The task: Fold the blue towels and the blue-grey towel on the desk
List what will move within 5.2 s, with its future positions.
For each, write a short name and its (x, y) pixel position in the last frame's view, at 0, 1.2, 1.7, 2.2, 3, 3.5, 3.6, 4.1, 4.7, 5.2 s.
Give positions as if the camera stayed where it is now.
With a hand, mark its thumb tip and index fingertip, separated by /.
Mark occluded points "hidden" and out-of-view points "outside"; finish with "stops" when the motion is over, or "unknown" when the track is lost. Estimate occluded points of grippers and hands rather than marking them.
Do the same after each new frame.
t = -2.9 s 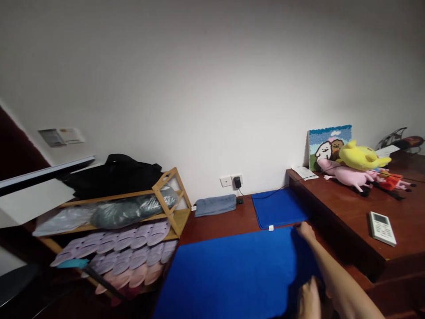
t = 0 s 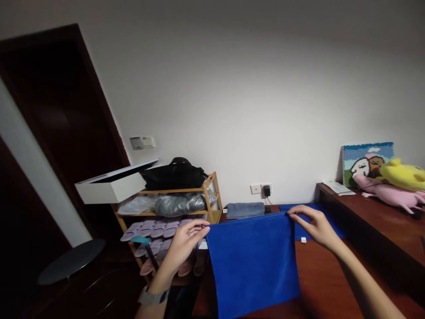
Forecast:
blue towel: (254, 262) (269, 248) (268, 252) (260, 259) (257, 262) stops
left hand: (210, 228)/(209, 224) (228, 220)/(226, 219) (222, 228)/(219, 227) (236, 224)/(238, 226) (241, 257)/(236, 253) (251, 261)/(247, 248) (252, 258)/(249, 246) (269, 245)/(268, 236) (245, 239)/(244, 230) (268, 248)/(267, 239)
right hand: (292, 216)/(289, 215) (311, 227)/(314, 228) (335, 233)/(339, 232) (275, 218)/(274, 222) (277, 250)/(277, 240) (277, 244)/(279, 235) stops

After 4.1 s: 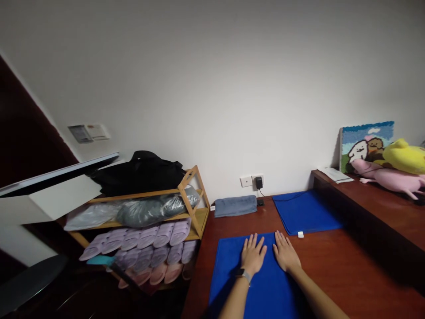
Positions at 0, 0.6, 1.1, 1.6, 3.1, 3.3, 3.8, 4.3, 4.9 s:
left hand: (263, 247)/(262, 236) (236, 242)/(234, 231) (263, 251)/(261, 239) (233, 246)/(229, 235) (271, 254)/(267, 240) (270, 254)/(265, 241) (228, 258)/(223, 246) (278, 266)/(273, 250) (224, 280)/(219, 264)
right hand: (274, 244)/(275, 233) (274, 244)/(275, 232) (275, 244)/(276, 233) (275, 243)/(276, 232) (275, 251)/(275, 238) (275, 251)/(276, 238) (275, 252)/(277, 239) (279, 263)/(278, 248) (281, 272)/(282, 255)

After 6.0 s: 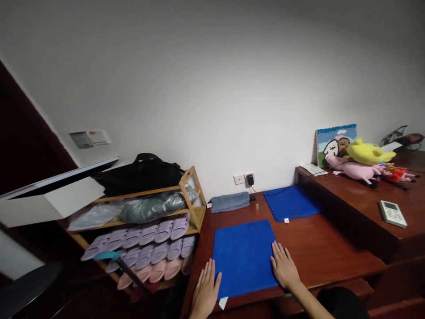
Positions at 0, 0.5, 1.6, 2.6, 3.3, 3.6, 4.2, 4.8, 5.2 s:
left hand: (219, 274)/(214, 260) (222, 271)/(219, 255) (221, 279)/(217, 262) (249, 253)/(244, 242) (229, 259)/(219, 248) (247, 250)/(240, 236) (225, 249)/(219, 240) (225, 250)/(219, 241) (245, 238)/(240, 228)
right hand: (271, 257)/(272, 244) (273, 267)/(274, 252) (273, 262)/(274, 248) (271, 254)/(271, 242) (266, 242)/(268, 232) (267, 242)/(268, 232) (268, 242)/(269, 231) (263, 229)/(264, 221) (263, 230)/(264, 221)

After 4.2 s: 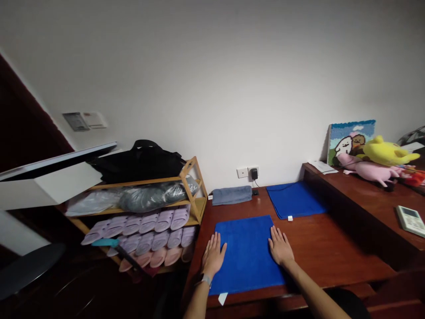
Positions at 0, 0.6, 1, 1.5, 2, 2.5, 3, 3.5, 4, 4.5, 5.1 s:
left hand: (226, 243)/(220, 233) (226, 244)/(220, 234) (247, 233)/(242, 222) (241, 226)/(236, 219) (237, 225)/(233, 216) (239, 230)/(235, 222) (229, 232)/(226, 223) (238, 228)/(236, 219) (245, 236)/(240, 227) (230, 240)/(226, 231) (275, 251)/(270, 236)
right hand: (270, 239)/(272, 228) (265, 226)/(266, 217) stops

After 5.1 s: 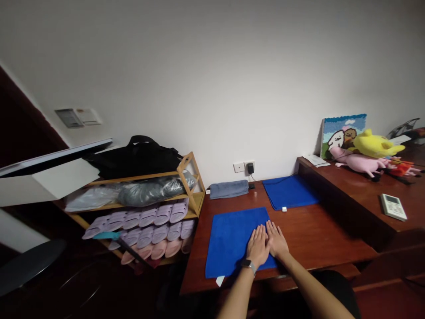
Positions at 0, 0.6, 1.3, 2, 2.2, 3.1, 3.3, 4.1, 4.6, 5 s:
left hand: (268, 239)/(265, 226) (223, 245)/(216, 233) (264, 246)/(261, 232) (224, 252)/(216, 240) (251, 250)/(246, 235) (222, 258)/(216, 245) (224, 254)/(218, 242) (221, 239)/(215, 230) (221, 239)/(215, 229) (262, 217)/(259, 211)
right hand: (265, 234)/(265, 223) (266, 235)/(268, 224) (267, 243)/(267, 231) (269, 252)/(271, 238) (268, 252)/(268, 238) (265, 238)/(267, 227) (265, 234)/(267, 224) (266, 233)/(266, 223) (258, 215)/(260, 208) (259, 217)/(260, 208)

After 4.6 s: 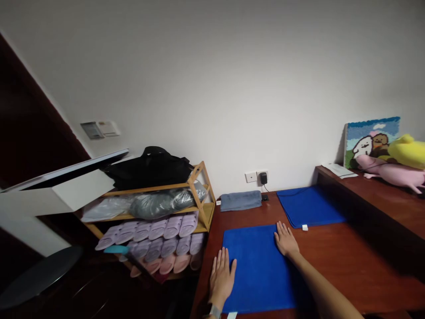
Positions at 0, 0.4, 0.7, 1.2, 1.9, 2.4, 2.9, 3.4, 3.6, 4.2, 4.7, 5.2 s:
left hand: (234, 260)/(228, 246) (280, 236)/(276, 227) (245, 237)/(240, 228) (235, 238)/(231, 228) (272, 241)/(267, 230) (236, 250)/(228, 240) (236, 248)/(229, 238) (274, 262)/(269, 246) (244, 270)/(238, 254) (234, 276)/(227, 259) (294, 287)/(288, 264) (229, 300)/(223, 277)
right hand: (275, 232)/(277, 223) (277, 234)/(276, 224) (277, 233)/(278, 223) (278, 236)/(279, 226) (278, 237)/(279, 227) (278, 237)/(280, 227) (282, 254)/(284, 241) (283, 256)/(284, 241) (282, 255)/(284, 241) (291, 280)/(290, 261) (291, 283)/(287, 263) (292, 284)/(289, 264)

